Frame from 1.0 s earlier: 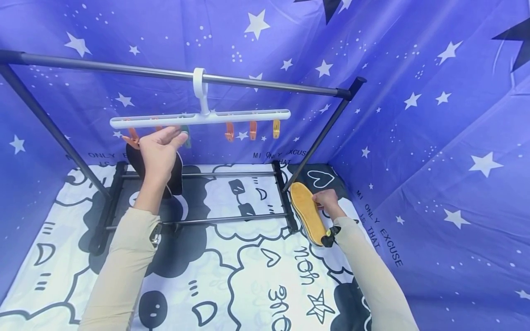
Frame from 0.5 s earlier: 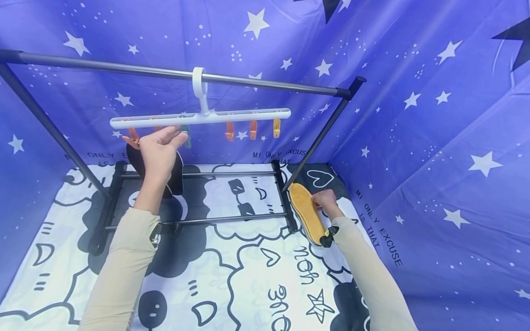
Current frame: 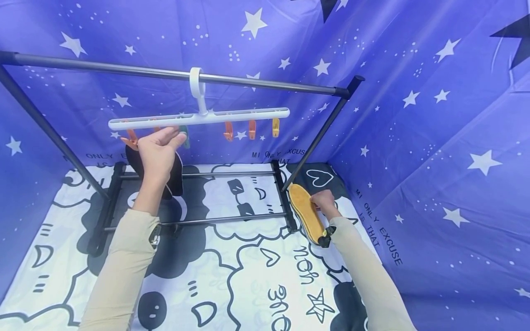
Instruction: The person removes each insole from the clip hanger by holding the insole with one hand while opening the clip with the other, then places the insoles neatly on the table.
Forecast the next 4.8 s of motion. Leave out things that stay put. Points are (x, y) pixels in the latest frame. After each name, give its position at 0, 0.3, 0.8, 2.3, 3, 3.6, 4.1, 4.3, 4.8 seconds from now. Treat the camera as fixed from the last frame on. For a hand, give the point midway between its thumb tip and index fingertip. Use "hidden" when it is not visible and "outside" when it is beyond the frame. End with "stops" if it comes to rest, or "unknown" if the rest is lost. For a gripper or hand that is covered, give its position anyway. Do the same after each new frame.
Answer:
left hand: (187, 129) (187, 129) (188, 129) (188, 131) (191, 133) (188, 139) (162, 142) (161, 144) (166, 140)
right hand: (320, 202) (321, 202) (321, 202) (323, 202) (323, 203) (318, 196) (285, 177) (265, 169) (219, 159)

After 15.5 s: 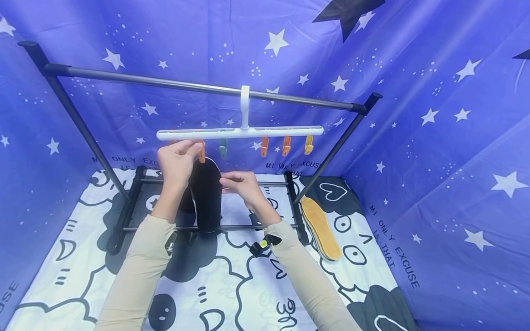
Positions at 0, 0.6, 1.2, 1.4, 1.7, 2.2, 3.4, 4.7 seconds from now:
black insole: (207, 195) (210, 197) (213, 197) (214, 197) (215, 196) (220, 196) (249, 194) (290, 197)
right hand: (226, 179) (229, 181) (232, 182) (233, 183) (235, 182) (239, 181) (270, 180) (311, 185)

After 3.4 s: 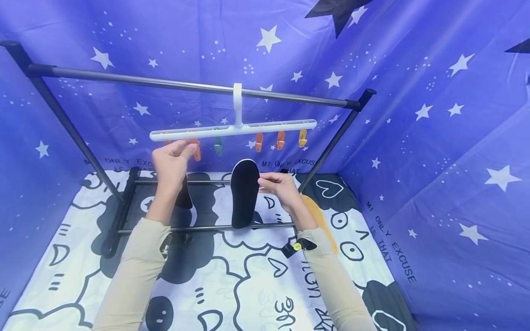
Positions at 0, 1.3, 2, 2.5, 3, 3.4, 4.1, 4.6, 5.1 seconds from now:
black insole: (244, 193) (285, 195) (302, 197) (312, 196) (320, 200) (323, 204) (327, 213) (325, 217) (322, 220)
right hand: (265, 179) (307, 183) (324, 184) (334, 184) (339, 185) (342, 187) (343, 195) (338, 197) (334, 199)

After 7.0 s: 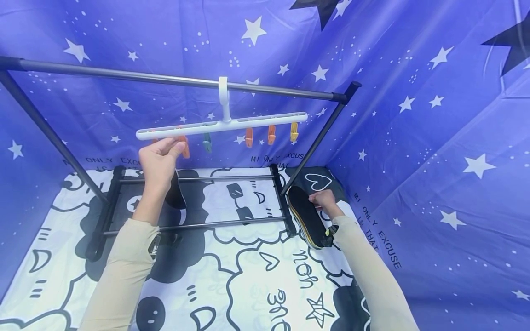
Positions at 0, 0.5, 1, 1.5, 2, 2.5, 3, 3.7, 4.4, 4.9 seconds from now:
left hand: (190, 139) (191, 139) (191, 139) (191, 140) (191, 140) (191, 140) (191, 140) (188, 138) (186, 146) (150, 150)
right hand: (316, 200) (317, 201) (317, 202) (317, 202) (317, 202) (317, 202) (318, 201) (318, 201) (312, 194) (286, 175)

